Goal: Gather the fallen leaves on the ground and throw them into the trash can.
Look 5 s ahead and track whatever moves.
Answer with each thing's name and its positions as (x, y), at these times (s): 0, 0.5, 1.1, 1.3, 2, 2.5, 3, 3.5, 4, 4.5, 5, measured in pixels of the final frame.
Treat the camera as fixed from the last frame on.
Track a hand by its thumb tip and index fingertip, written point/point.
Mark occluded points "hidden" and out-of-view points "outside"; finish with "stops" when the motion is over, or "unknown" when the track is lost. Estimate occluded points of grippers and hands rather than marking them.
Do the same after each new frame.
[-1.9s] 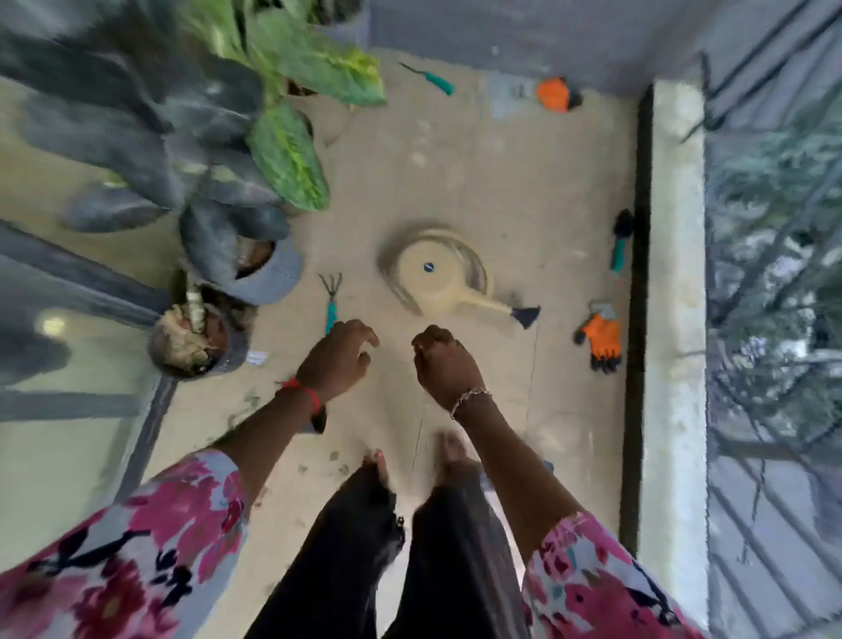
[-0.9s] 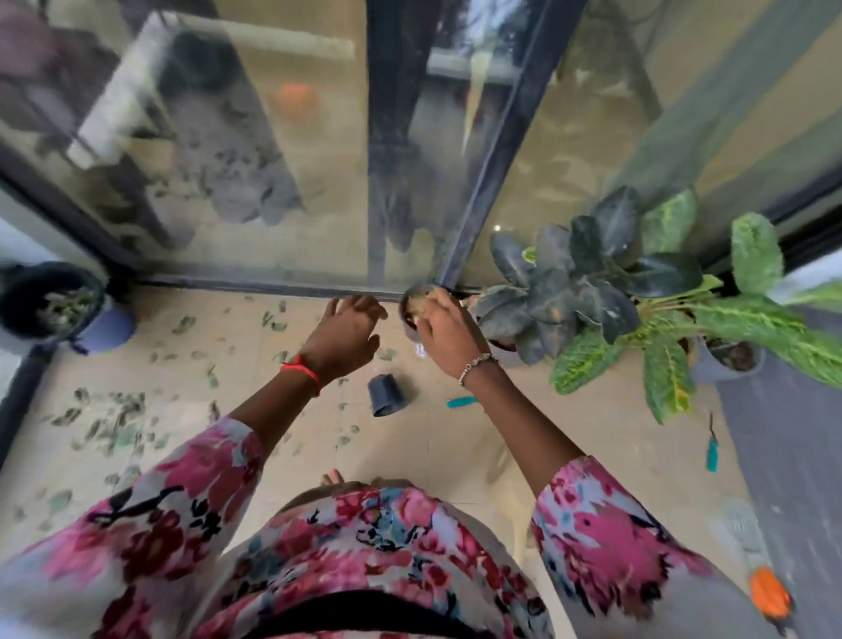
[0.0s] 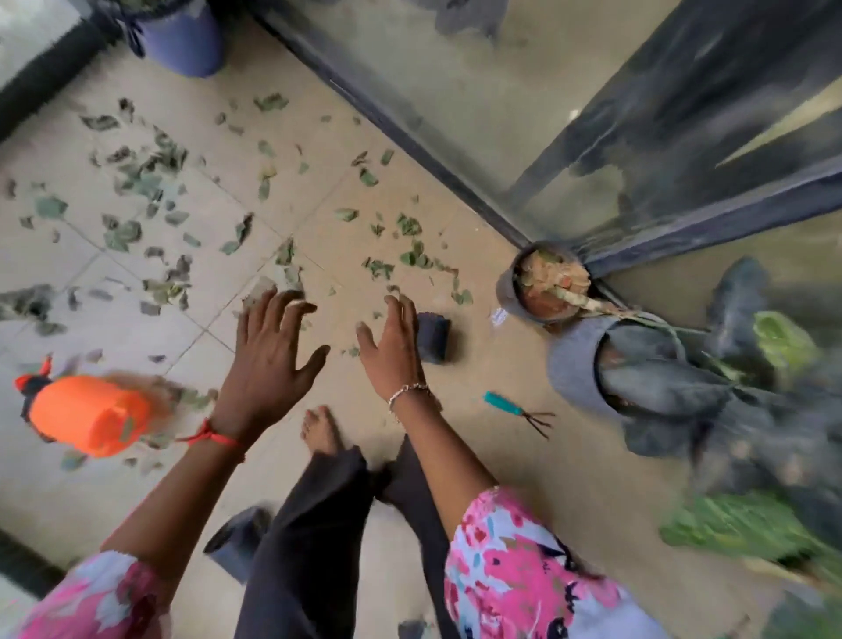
bunch of green leaves: (410, 253) (410, 253) (406, 253) (388, 260) (380, 266) (380, 261) (381, 258) (382, 255) (377, 227) (379, 207) (372, 201)
left hand: (329, 343)/(311, 312) (367, 305)/(359, 282) (373, 281)/(365, 258) (359, 298)/(354, 275) (334, 312)/(332, 296) (346, 285)/(342, 267) (359, 238)/(351, 218) (341, 206)/(331, 191) (339, 195)/(327, 177) (327, 188)/(311, 169) (328, 188)/(308, 168)
right hand: (362, 321)/(387, 296) (392, 279)/(415, 274) (418, 267)/(436, 265) (383, 283)/(387, 274) (346, 295)/(376, 278) (386, 269)/(408, 265) (407, 229)/(425, 224) (393, 209)/(403, 196) (368, 185)/(372, 168) (346, 145)/(350, 127) (338, 154)/(334, 146)

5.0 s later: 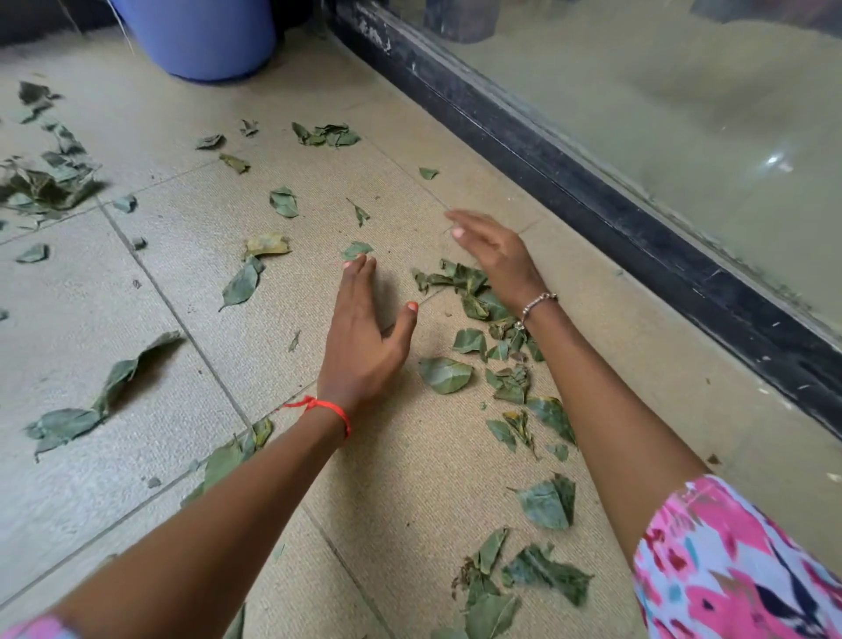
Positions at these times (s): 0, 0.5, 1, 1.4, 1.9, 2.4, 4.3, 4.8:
bunch of green leaves: (497, 356) (483, 413) (472, 605) outside outside outside hidden outside
left hand: (413, 301)/(371, 250) (436, 322)/(440, 295) (444, 517)/(449, 499) (475, 625)/(474, 584) outside outside unknown
right hand: (451, 232)/(442, 220) (509, 322)/(501, 297) (561, 496)/(535, 474) (485, 628)/(464, 579) outside outside unknown

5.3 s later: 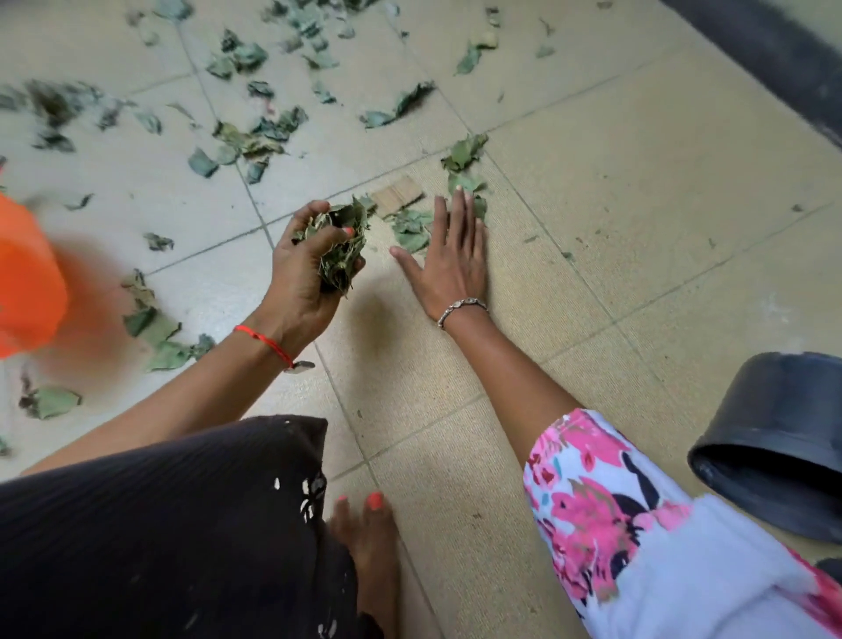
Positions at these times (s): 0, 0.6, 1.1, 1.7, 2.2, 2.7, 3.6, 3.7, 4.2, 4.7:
bunch of green leaves: (333, 250) (329, 218) (326, 217) (337, 209) (371, 220) (357, 225) (302, 196) (304, 203) (229, 259) (167, 353)
brown cardboard scrap: (396, 195) (396, 195) (366, 229) (368, 237) hidden hidden hidden hidden hidden hidden
left hand: (347, 233)/(331, 202) (347, 215)/(330, 186) (343, 214)/(327, 189) (341, 209)/(346, 183) (383, 209)/(383, 195) (358, 184)/(367, 191) (317, 172)/(315, 181) (321, 180)/(312, 184) (233, 238)/(204, 228) (169, 327)/(151, 314)
right hand: (397, 244)/(449, 193) (447, 154)/(467, 125) (360, 210)/(355, 205) (383, 285)/(431, 185) (363, 249)/(379, 188) (354, 184)/(351, 183) (296, 159)/(331, 119) (280, 160)/(320, 126) (306, 205)/(316, 180) (262, 357)/(294, 262)

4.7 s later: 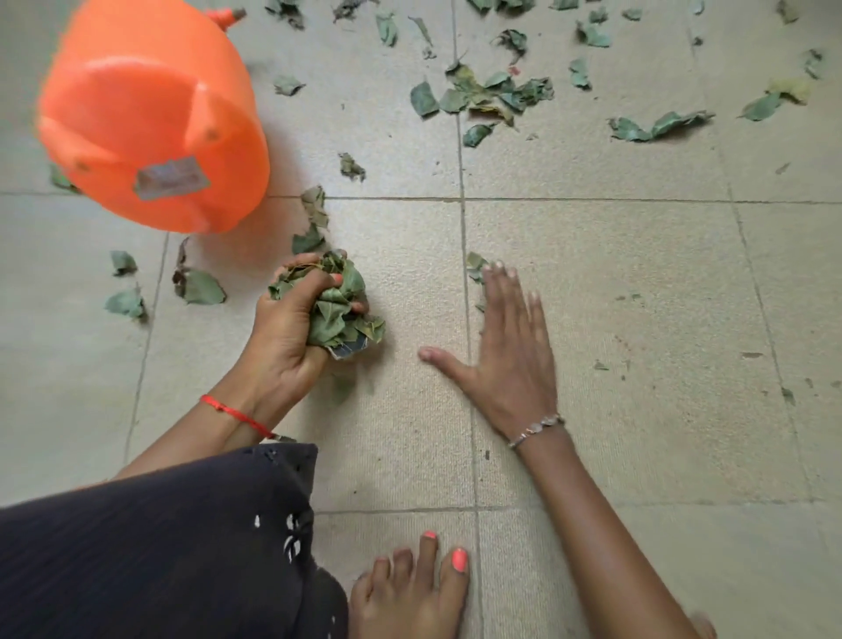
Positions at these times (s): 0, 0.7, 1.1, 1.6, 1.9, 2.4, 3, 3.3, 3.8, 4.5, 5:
bunch of green leaves: (331, 303) (200, 351) (78, 374) (44, 361) (142, 335) (249, 295) (265, 285) (292, 276) (326, 257) (318, 268) (352, 291)
left hand: (343, 277)/(334, 256) (438, 512)/(417, 492) (152, 392)/(118, 367) (42, 330)/outside (139, 304)/(107, 301) (252, 268)/(238, 255) (273, 261)/(258, 252) (306, 257)/(287, 238) (341, 245)/(338, 228) (334, 254)/(327, 232) (378, 253)/(371, 232)
right hand: (419, 351)/(490, 263) (307, 291)/(314, 248) (179, 379)/(173, 307) (116, 350)/(106, 306) (306, 306)/(297, 277) (301, 341)/(311, 263) (344, 248)/(341, 237) (369, 367)/(422, 242) (335, 276)/(347, 221) (414, 230)/(428, 239) (376, 238)/(364, 240)

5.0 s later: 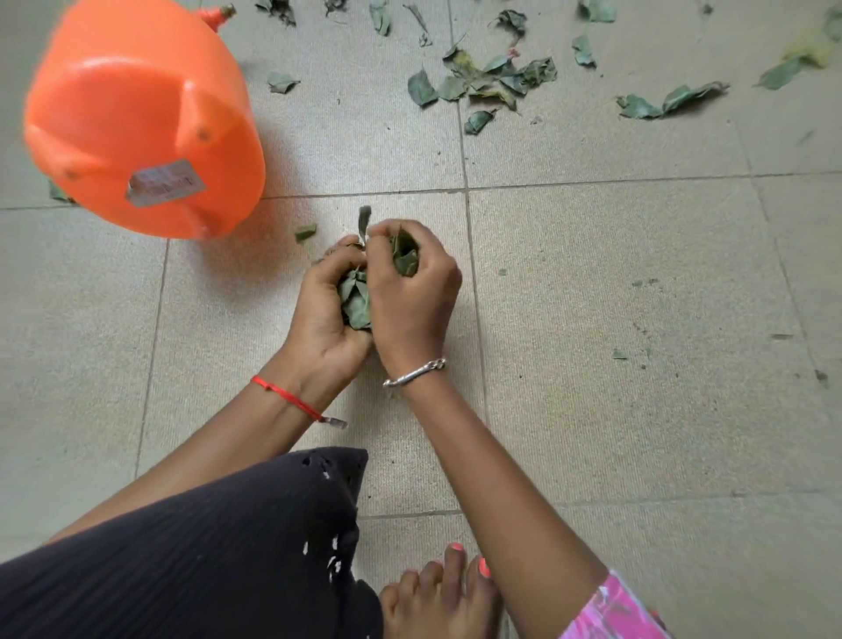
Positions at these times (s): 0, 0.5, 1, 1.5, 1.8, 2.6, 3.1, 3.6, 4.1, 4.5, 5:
bunch of green leaves: (358, 290) (356, 279) (340, 260) (314, 294) (271, 313) (266, 303) (258, 310) (259, 329) (262, 332) (255, 327) (266, 325)
small wad of leaf scraps: hidden hidden hidden (419, 302) (419, 302) (358, 316) (432, 309) (474, 312) (438, 324) (387, 363) (315, 418)
left hand: (382, 250)/(374, 228) (361, 225)/(374, 229) (380, 237)/(370, 233) (307, 271)/(289, 253) (269, 282)/(228, 273) (276, 305)/(270, 289) (466, 592)/(455, 510) (447, 567)/(471, 622) (475, 595)/(464, 512) (481, 571)/(462, 515) (458, 542)/(470, 571)
right hand: (380, 234)/(368, 236) (363, 225)/(366, 222) (298, 242)/(378, 167) (385, 279)/(429, 225) (306, 296)/(346, 204) (377, 338)/(355, 322) (407, 296)/(413, 273) (457, 294)/(463, 310) (408, 316)/(414, 308) (320, 393)/(325, 389) (320, 401)/(330, 406)

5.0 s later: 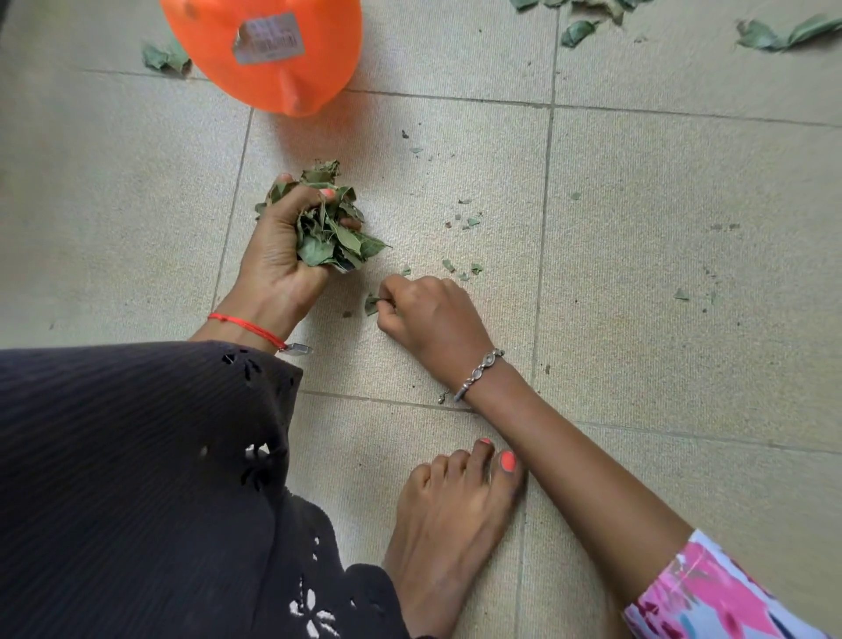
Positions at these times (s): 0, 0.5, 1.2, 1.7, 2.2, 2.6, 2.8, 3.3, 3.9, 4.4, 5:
bunch of green leaves: (329, 224) (352, 214) (518, 90) outside hidden hidden hidden outside stops
small wad of leaf scraps: (378, 302) (552, 172) (599, 100) outside hidden hidden hidden hidden hidden hidden hidden
left hand: (495, 434)/(494, 471) (457, 420)/(416, 396) (560, 30)/outside unknown
right hand: (380, 292)/(386, 302) (544, 173)/(558, 187) (581, 98)/(578, 105) outside unknown

